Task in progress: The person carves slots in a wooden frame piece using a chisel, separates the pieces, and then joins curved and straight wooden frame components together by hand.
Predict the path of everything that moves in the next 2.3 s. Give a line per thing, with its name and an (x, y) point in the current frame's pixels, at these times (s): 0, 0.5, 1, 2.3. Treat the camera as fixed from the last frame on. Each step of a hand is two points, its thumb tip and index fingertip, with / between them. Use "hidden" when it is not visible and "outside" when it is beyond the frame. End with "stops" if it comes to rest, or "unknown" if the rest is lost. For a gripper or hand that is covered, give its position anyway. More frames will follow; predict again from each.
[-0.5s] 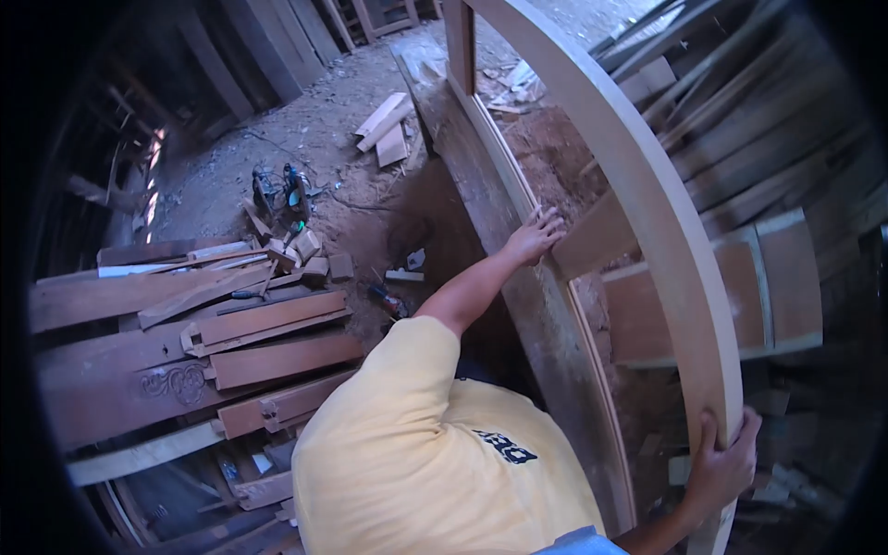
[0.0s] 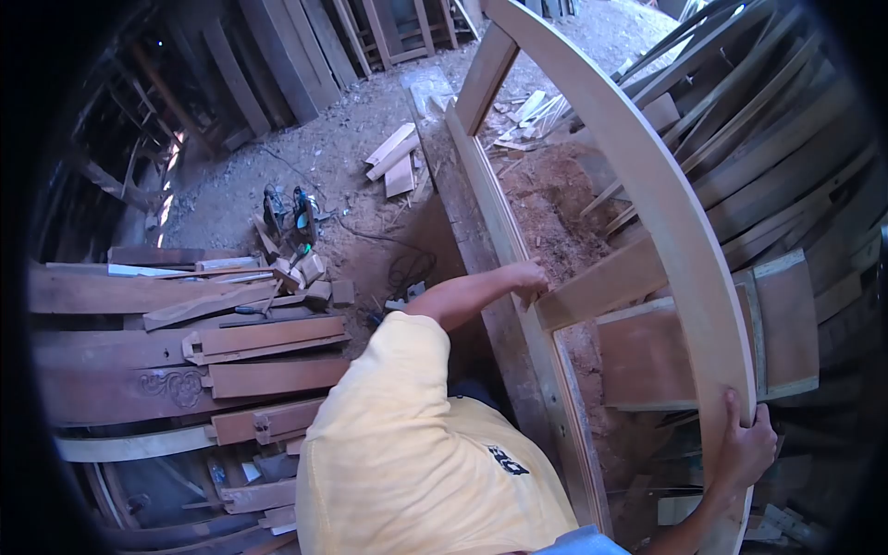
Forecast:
large wooden frame with crossbars: (601, 286) (560, 334) (520, 334) (498, 349)
left hand: (518, 312)/(537, 299) (458, 348)/(473, 334) (434, 350)/(442, 338) (322, 433)/(317, 425)
right hand: (730, 392)/(746, 423) (680, 392)/(686, 404) (626, 374)/(636, 383) (425, 405)/(456, 384)

